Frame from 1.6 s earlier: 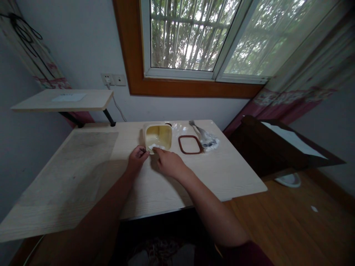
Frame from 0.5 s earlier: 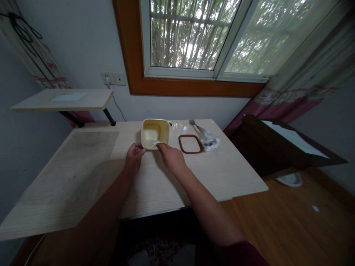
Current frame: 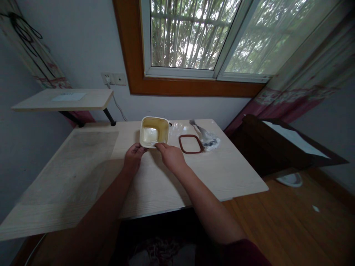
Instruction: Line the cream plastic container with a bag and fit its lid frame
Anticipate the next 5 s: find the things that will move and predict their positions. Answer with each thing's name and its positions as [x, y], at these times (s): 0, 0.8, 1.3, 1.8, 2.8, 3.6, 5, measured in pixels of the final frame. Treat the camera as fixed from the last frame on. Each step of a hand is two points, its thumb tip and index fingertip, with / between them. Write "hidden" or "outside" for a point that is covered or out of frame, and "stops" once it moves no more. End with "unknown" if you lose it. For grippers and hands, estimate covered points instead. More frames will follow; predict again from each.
cream plastic container: [154, 132] [154, 132] [154, 134] [153, 135] [154, 136] [166, 140] [160, 135]
left hand: [144, 146]/[144, 146] [144, 147]/[143, 146] [144, 148]/[143, 147] [142, 148]/[141, 147] [143, 146]/[142, 150] [151, 152]/[149, 155] [149, 150]/[148, 151]
right hand: [162, 151]/[156, 145] [162, 151]/[155, 147] [161, 153]/[155, 147] [159, 154]/[154, 149] [161, 154]/[155, 146] [156, 148]/[158, 147] [154, 149]/[155, 145]

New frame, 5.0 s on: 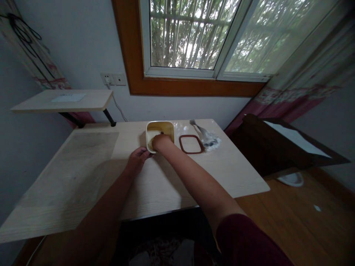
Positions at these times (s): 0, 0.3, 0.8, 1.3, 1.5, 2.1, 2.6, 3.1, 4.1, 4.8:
cream plastic container: [160, 135] [160, 135] [159, 135] [158, 137] [157, 137] [154, 136] [153, 135] [154, 135] [157, 136] [157, 136]
left hand: [149, 151]/[148, 152] [148, 151]/[148, 152] [148, 152]/[148, 152] [147, 151]/[146, 151] [145, 150]/[144, 151] [145, 150]/[142, 152] [144, 149]/[141, 151] [146, 149]/[143, 151] stops

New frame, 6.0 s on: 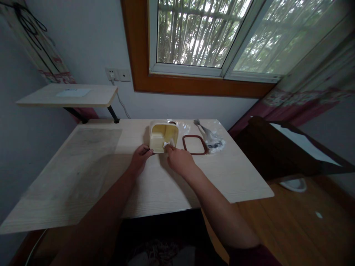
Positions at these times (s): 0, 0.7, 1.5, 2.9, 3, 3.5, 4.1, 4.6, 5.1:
white tissue: [166, 145] [162, 146] [160, 146] [159, 147] [160, 146] [164, 144] [161, 146] [166, 145] [156, 148]
right hand: [170, 156]/[167, 148] [162, 160]/[159, 147] [159, 160]/[157, 147] [160, 157]/[158, 146] [161, 157]/[159, 146] [163, 157]/[161, 146] [163, 158]/[160, 147] [165, 157]/[162, 146] [162, 160]/[158, 147]

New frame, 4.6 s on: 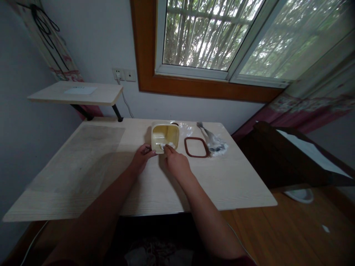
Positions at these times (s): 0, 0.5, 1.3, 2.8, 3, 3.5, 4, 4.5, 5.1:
white tissue: [168, 146] [157, 149] [159, 147] [167, 146] [161, 148] [156, 143] hidden hidden hidden
right hand: [166, 158]/[163, 147] [163, 161]/[160, 148] [162, 161]/[157, 149] [167, 159]/[163, 148] [166, 155]/[163, 150] [157, 146]/[158, 145] [160, 144]/[161, 144] [162, 141]/[165, 133] [161, 145]/[162, 145]

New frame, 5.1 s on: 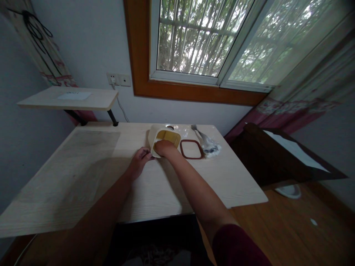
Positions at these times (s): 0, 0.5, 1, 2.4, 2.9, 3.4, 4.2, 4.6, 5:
cream plastic container: [166, 141] [157, 139] [151, 144] [156, 139] stops
white tissue: hidden [143, 147] [150, 140] [150, 140] [150, 140] [150, 140] [147, 137] stops
left hand: [152, 154]/[150, 154] [141, 147]/[138, 145] [137, 145]/[133, 143] [145, 153]/[141, 146] [143, 151]/[138, 150] stops
right hand: [157, 148]/[158, 149] [150, 155]/[145, 149] [155, 158]/[154, 157] [154, 154]/[152, 152] [153, 154]/[153, 154] [152, 154]/[152, 154] [142, 146]/[141, 141] [143, 148]/[144, 144] [146, 145]/[148, 145]

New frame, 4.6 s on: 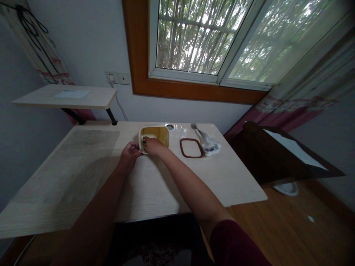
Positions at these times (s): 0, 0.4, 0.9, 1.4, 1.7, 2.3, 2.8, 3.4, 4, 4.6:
right hand: [143, 147]/[144, 143] [146, 144]/[148, 143] [148, 142]/[151, 142] [147, 143]/[151, 143] [149, 143]/[151, 143] [148, 143]/[150, 143] stops

